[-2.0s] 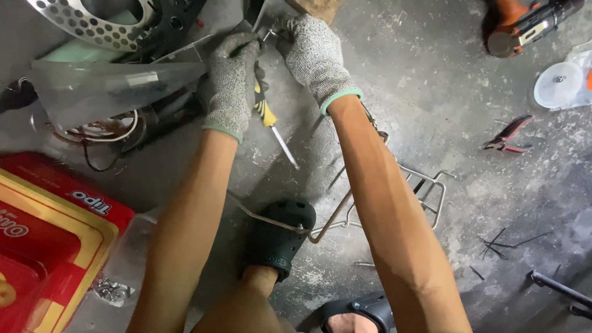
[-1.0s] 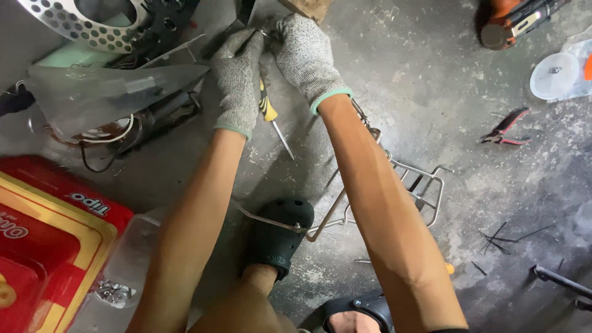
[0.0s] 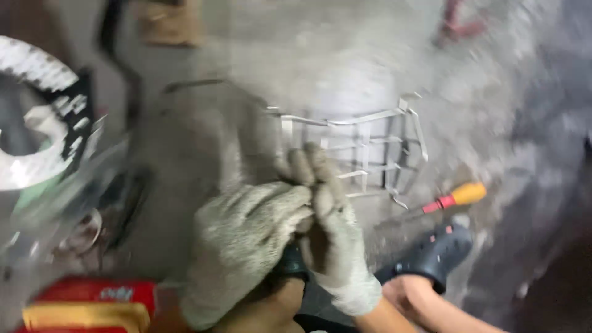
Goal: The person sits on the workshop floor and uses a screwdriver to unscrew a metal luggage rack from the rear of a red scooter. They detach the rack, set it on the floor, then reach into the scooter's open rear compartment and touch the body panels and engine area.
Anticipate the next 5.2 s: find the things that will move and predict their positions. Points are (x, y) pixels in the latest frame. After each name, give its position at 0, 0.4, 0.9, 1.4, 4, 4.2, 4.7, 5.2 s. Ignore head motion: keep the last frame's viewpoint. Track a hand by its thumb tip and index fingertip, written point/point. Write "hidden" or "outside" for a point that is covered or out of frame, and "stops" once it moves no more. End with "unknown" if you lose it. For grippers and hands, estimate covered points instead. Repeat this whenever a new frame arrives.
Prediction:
yellow and black screwdriver: (246, 150) (313, 97) (350, 94) (352, 94) hidden (436, 208) (389, 190) (368, 163)
metal wire luggage rack: (342, 155) (354, 175) (336, 164) (342, 166) (444, 127) stops
left hand: (295, 223)/(304, 203) (414, 173)/(402, 167) (398, 146)/(396, 145) (399, 147)/(401, 145) unknown
right hand: (334, 191)/(316, 144) (413, 188)/(406, 173) (403, 168)/(411, 158) (402, 170)/(410, 160) (552, 211)/(550, 202) (566, 225)/(565, 215) (471, 195)/(489, 203) (443, 191)/(454, 196)

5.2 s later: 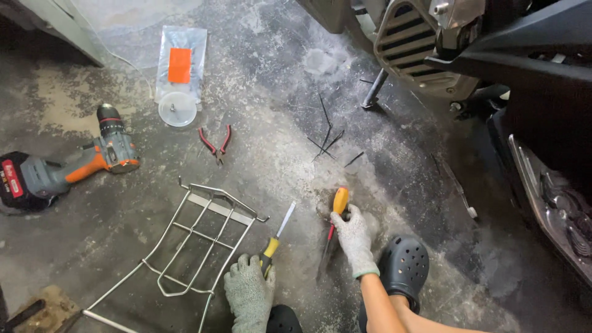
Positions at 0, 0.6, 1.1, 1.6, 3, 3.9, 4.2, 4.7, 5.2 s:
yellow and black screwdriver: (272, 247) (265, 233) (265, 233) (265, 233) hidden hidden hidden hidden hidden
left hand: (273, 269)/(254, 259) (267, 245)/(248, 227) (397, 230)/(364, 182) outside/(446, 329) unknown
right hand: (334, 214)/(349, 206) (344, 168)/(344, 158) unknown

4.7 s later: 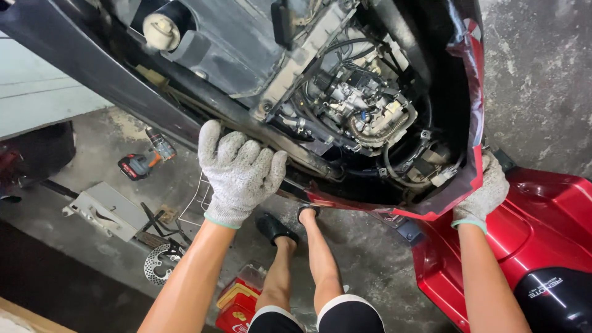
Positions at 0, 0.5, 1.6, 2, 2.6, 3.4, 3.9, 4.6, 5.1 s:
left hand: (282, 151)/(265, 164) (280, 152)/(265, 161) (283, 151)/(274, 134) (283, 152)/(274, 134) (280, 155)/(272, 139) (279, 160)/(272, 136) (278, 162)/(274, 141) (279, 161)/(274, 140) (279, 160)/(273, 146)
right hand: (474, 156)/(474, 160) (480, 159)/(480, 154) (487, 155)/(484, 154) (487, 156)/(486, 152) (484, 158)/(483, 157) (480, 160)/(481, 162) (482, 159)/(480, 160) (483, 159)/(480, 159) (470, 164)/(471, 169)

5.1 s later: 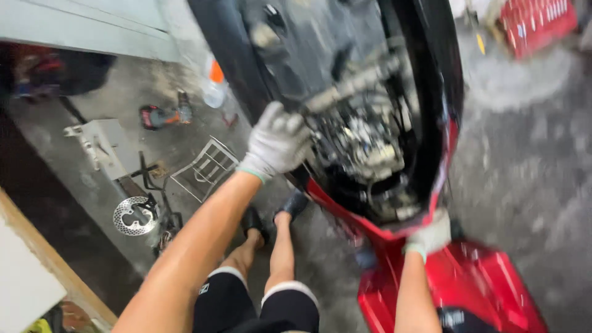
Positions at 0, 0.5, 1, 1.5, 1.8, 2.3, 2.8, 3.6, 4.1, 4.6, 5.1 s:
red and black scooter body cover: (311, 188) (304, 186) (302, 182) (305, 182) (311, 183) (313, 187) (314, 188) (315, 192) (315, 185) (308, 186) (297, 181)
left hand: (306, 146)/(305, 135) (302, 141)/(300, 133) (300, 140)/(301, 130) (299, 141)/(298, 134) (296, 143)/(296, 138) (311, 142)/(302, 139) (302, 136)/(297, 134) (299, 141)/(299, 138) (293, 140)/(284, 142) (291, 143)/(279, 147) (298, 172)/(286, 168)
right hand: (427, 208)/(427, 212) (441, 207)/(443, 204) (441, 207)/(443, 204) (439, 206)/(438, 206) (441, 208)/(440, 202) (429, 164)/(447, 158) (469, 166)/(463, 169) (440, 170)/(452, 172) (438, 166)/(448, 163) unknown

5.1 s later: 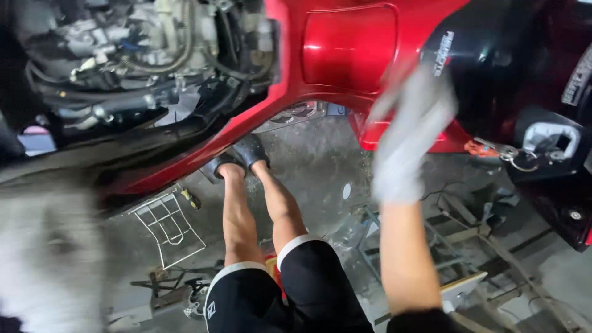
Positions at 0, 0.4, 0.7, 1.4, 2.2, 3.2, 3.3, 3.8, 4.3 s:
red and black scooter body cover: (139, 190) (224, 164) stops
bunch of keys with orange fob: (501, 152) (501, 152) (501, 152) (501, 152) (501, 152) (513, 139) (510, 138) (502, 151) (515, 152)
left hand: (80, 208)/(71, 223) (182, 170)/(176, 165) (187, 168)/(183, 167) (186, 177)/(175, 169) (188, 169)/(166, 172) (188, 165)/(163, 168) (189, 164)/(162, 169) (183, 165)/(162, 166) (196, 163)/(166, 167)
right hand: (379, 87)/(362, 100) (316, 219)/(310, 224) (317, 218)/(310, 222) (318, 223)/(311, 223) (547, 190)/(512, 170) (546, 151)/(540, 176) (542, 151)/(534, 181) (560, 172)/(501, 160) (556, 166)/(533, 145)

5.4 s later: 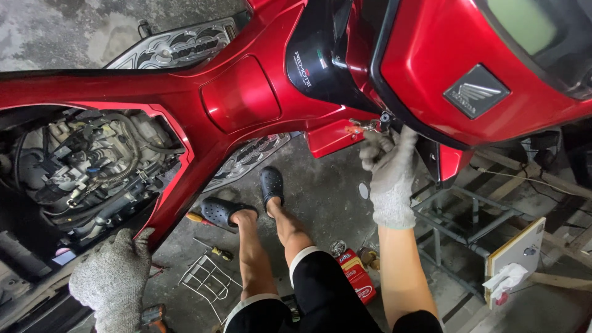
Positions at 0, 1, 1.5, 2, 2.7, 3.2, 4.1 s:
red fuel filler flap: (240, 94) (202, 117) stops
right hand: (418, 124)/(381, 127) (220, 174)/(227, 139) (241, 182)/(244, 154) (254, 207)/(256, 192) (266, 136)/(275, 102) (270, 130)/(273, 93) (217, 152)/(227, 146)

